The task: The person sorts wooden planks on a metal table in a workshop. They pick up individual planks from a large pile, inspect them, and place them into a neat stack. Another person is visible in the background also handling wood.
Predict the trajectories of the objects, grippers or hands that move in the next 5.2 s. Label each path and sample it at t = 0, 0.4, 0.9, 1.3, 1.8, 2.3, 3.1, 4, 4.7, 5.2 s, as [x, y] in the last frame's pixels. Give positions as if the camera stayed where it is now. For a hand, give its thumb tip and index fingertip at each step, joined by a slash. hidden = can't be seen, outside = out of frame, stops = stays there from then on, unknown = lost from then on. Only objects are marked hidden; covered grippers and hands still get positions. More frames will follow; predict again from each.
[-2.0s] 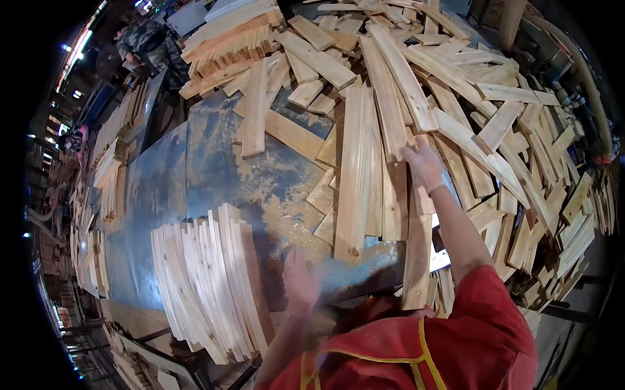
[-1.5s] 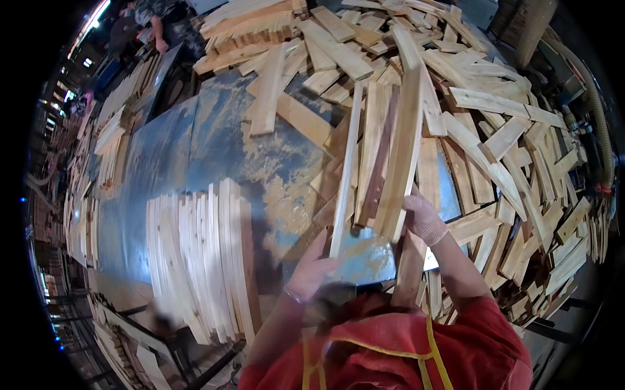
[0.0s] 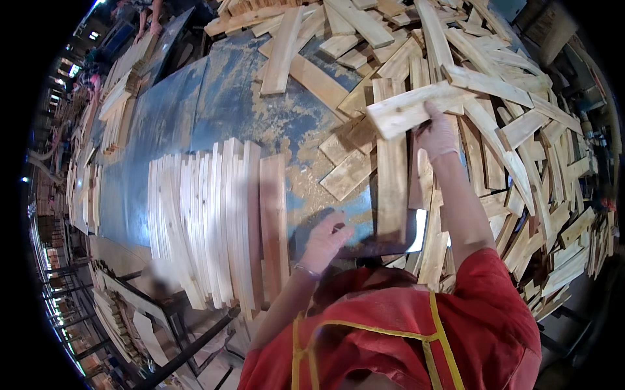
long pale wooden plank: [274, 219] [272, 218] [244, 229] [244, 229] hidden hidden hidden hidden hidden hidden
wide yellowish wooden plank: [392, 166] [355, 197] [266, 214] [263, 230] [263, 230] hidden hidden hidden hidden hidden
short pale wooden plank: [418, 107] [455, 115] hidden hidden hidden hidden hidden hidden hidden hidden
wide streaked wooden plank: [419, 136] [419, 136] [382, 151] [374, 186] [351, 182] [233, 196] hidden hidden hidden hidden
knotty pale wooden plank: hidden [421, 159] [421, 159] [421, 159] [445, 147] [267, 226] hidden hidden hidden hidden
long tan wooden plank: hidden hidden hidden hidden hidden hidden [421, 163] [421, 77] [293, 214] [275, 228]
long pinkish wooden plank: hidden hidden hidden hidden hidden hidden [475, 155] [474, 137] [299, 220] [280, 228]
left hand: [349, 231]/[345, 217] [295, 271]/[289, 251] [276, 274]/[256, 250] [304, 259]/[313, 245] [308, 242]/[314, 228] [238, 250]/[233, 243] [310, 245]/[311, 231] [412, 122]/[400, 122] [290, 284]/[274, 265] [249, 280]/[267, 276]
right hand: [430, 100]/[424, 98] [350, 228]/[354, 213] [352, 217]/[369, 195] [378, 238]/[375, 215] [436, 148]/[455, 129] [286, 243]/[289, 217] [406, 238]/[415, 207] [465, 173]/[483, 152] [314, 271]/[319, 241] [299, 233]/[300, 217]

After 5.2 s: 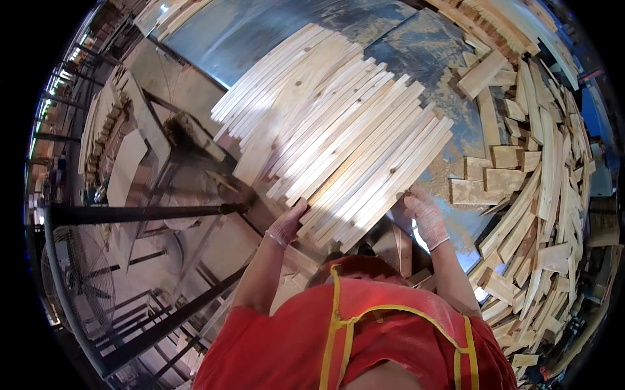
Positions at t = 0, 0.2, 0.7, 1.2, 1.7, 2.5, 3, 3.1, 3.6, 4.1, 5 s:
orange-tinted wooden plank: [356, 164] [357, 163] [397, 44] [315, 99] [265, 78] stops
wide knotty wooden plank: [288, 107] [288, 107] [289, 106] [285, 100] [277, 93] [314, 72] [278, 92] stops
bundle of wooden planks: hidden hidden hidden hidden [374, 172] [374, 172] [363, 164] [363, 162] [393, 165] [399, 153] [371, 147]
left hand: [302, 199]/[316, 208] [297, 209]/[305, 208] [264, 170]/[240, 150] [281, 162]/[270, 153] [233, 122]/[229, 114] [303, 69]/[299, 73] [242, 176]/[246, 177] [255, 174]/[263, 173] [351, 162]/[343, 156] [391, 135]/[360, 119] [304, 150]/[313, 144]
right hand: [407, 200]/[407, 189] [420, 174]/[424, 150] [409, 62]/[409, 54] [285, 123]/[314, 113] [434, 150]/[442, 141] [438, 165]/[447, 164] [387, 185]/[396, 174] [390, 178]/[401, 169] [437, 163]/[440, 162] [438, 147]/[438, 148] [394, 206]/[407, 183]

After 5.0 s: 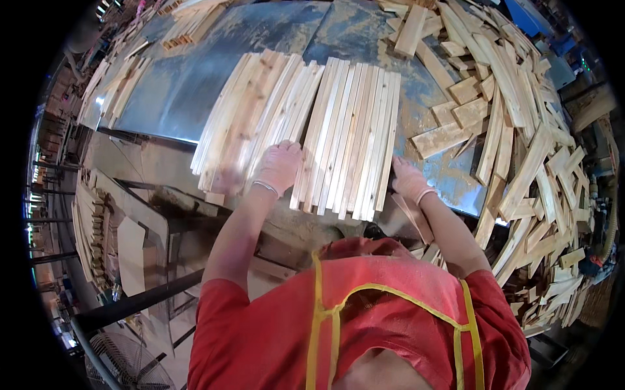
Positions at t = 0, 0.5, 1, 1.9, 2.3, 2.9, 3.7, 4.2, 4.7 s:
bundle of wooden planks: [350, 136] [348, 133] [329, 124] [229, 104] stops
wide tan wooden plank: hidden hidden hidden [483, 114] [465, 126] [366, 106] [252, 106] stops
long tan wooden plank: hidden hidden hidden [496, 136] [496, 136] [471, 154] [374, 113] [385, 96] [336, 81]
long pale wooden plank: hidden hidden hidden hidden hidden hidden [487, 69] [494, 77] [346, 92]
left hand: [294, 164]/[300, 155] [359, 179]/[353, 152] [369, 163]/[373, 148] [280, 125]/[281, 105] [390, 157]/[390, 146] [332, 148]/[332, 142] [314, 140]/[314, 110] [329, 151]/[331, 152] [336, 148]/[341, 140]
right hand: [393, 178]/[394, 153] [369, 174]/[375, 160] [354, 132]/[367, 147] [441, 119]/[458, 120] [446, 155]/[451, 151] [462, 179]/[457, 170] [397, 134]/[393, 137] [475, 110]/[495, 112] [332, 158]/[340, 144]

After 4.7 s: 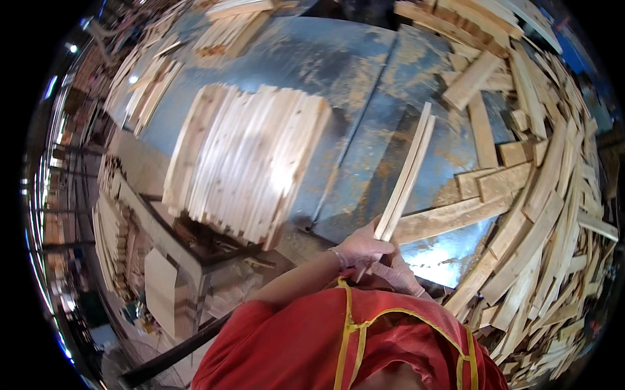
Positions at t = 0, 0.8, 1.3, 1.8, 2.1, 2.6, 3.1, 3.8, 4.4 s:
long tan wooden plank: [402, 174] [295, 167] hidden hidden hidden hidden hidden hidden hidden
long pale wooden plank: [409, 180] [356, 171] [296, 171] hidden hidden hidden hidden hidden hidden
smooth tan wooden plank: hidden hidden [519, 211] [501, 221] [387, 203] [333, 175] hidden hidden hidden
pair of pale wooden planks: hidden hidden hidden [518, 287] [518, 287] [517, 283] [483, 234] [360, 200] [314, 188]
golden wooden plank: hidden hidden [489, 272] [489, 272] [489, 272] [489, 272] [489, 272] [489, 272] [479, 262]
sawdust-covered wooden plank: [449, 216] [449, 216] [449, 216] [449, 216] [449, 216] [449, 216] [449, 216] [449, 216] [467, 215]
left hand: [389, 248]/[394, 229] [291, 224]/[293, 204] [235, 194]/[227, 180] [341, 221]/[349, 203] [358, 203]/[360, 197] [321, 204]/[318, 178] [457, 265]/[457, 249] [334, 237]/[330, 227] [411, 237]/[418, 207]
right hand: [384, 255]/[391, 230] [331, 196]/[344, 188] [431, 170]/[442, 163] [455, 253]/[467, 235] [369, 253]/[369, 241] [510, 261]/[529, 264] [466, 257]/[470, 247] [402, 245]/[414, 227] [473, 257]/[490, 250]

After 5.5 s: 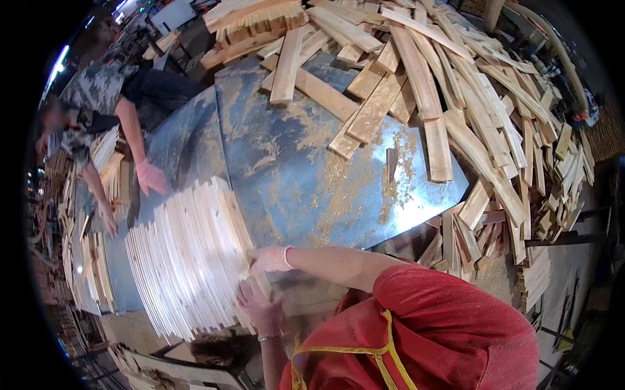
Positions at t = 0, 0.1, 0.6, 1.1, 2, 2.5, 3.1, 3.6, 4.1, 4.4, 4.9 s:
reddish wooden plank: [418, 70] [418, 70] [418, 70] [375, 131] [266, 238] [244, 243] [260, 211] hidden hidden hidden hidden
long beige wooden plank: [436, 132] [436, 132] [437, 126] [440, 116] [272, 243] [250, 240] [256, 204] hidden hidden hidden hidden
bundle of wooden planks: hidden hidden hidden hidden [231, 261] [236, 260] [247, 229] [234, 206] [229, 214] [245, 228] [226, 237]
left hand: [271, 294]/[247, 280] [270, 296]/[245, 281] [325, 230]/[308, 207] [371, 188]/[378, 185] [255, 310]/[234, 312] [260, 321]/[267, 320] [233, 234]/[216, 239] [226, 222]/[207, 221] [214, 246]/[199, 227] [220, 268]/[215, 259] [187, 285]/[191, 288]
right hand: [258, 265]/[256, 255] [270, 252]/[264, 238] [432, 159]/[436, 147] [424, 142]/[431, 123] [290, 269]/[292, 242] [244, 257]/[253, 244] [260, 209]/[271, 195] [246, 192]/[256, 181] [275, 217]/[263, 188] [293, 226]/[286, 204] [232, 270]/[254, 233]

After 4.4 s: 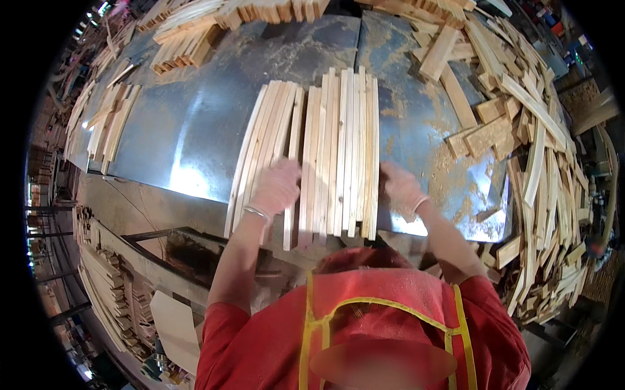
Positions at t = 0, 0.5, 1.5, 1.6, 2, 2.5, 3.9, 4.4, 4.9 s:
bundle of wooden planks: [340, 156] [311, 154] stops
dusty wooden plank: hidden hidden [433, 151] [417, 155] [343, 154] [334, 150] hidden hidden hidden
dusty wooden plank: hidden hidden [437, 163] [428, 175] [376, 174] [342, 153] hidden hidden hidden
long knotty wooden plank: hidden hidden [548, 111] [548, 111] [548, 111] [548, 111] [367, 158] [337, 157] hidden
long pale wooden plank: hidden hidden hidden hidden hidden hidden [409, 175] [364, 166] [364, 166]
smooth pale wooden plank: [439, 53] [439, 53] [439, 53] [439, 53] [439, 53] [439, 53] [439, 53] [439, 53] [464, 125]
tan wooden plank: hidden hidden hidden hidden hidden [468, 76] [468, 76] [468, 76] [464, 115]
left hand: [289, 181]/[286, 169] [231, 180]/[227, 185] [433, 188]/[425, 161] [420, 187]/[414, 171] [338, 204]/[329, 186] [339, 210]/[324, 181] [367, 229]/[369, 208] [341, 227]/[326, 200] [431, 184]/[417, 170]
right hand: [384, 181]/[384, 158] [318, 189]/[346, 166] [427, 204]/[424, 193] [425, 200]/[417, 193] [378, 195]/[377, 193] [434, 112]/[436, 88] [398, 198]/[405, 188] [409, 116]/[418, 99] [457, 153]/[451, 139]

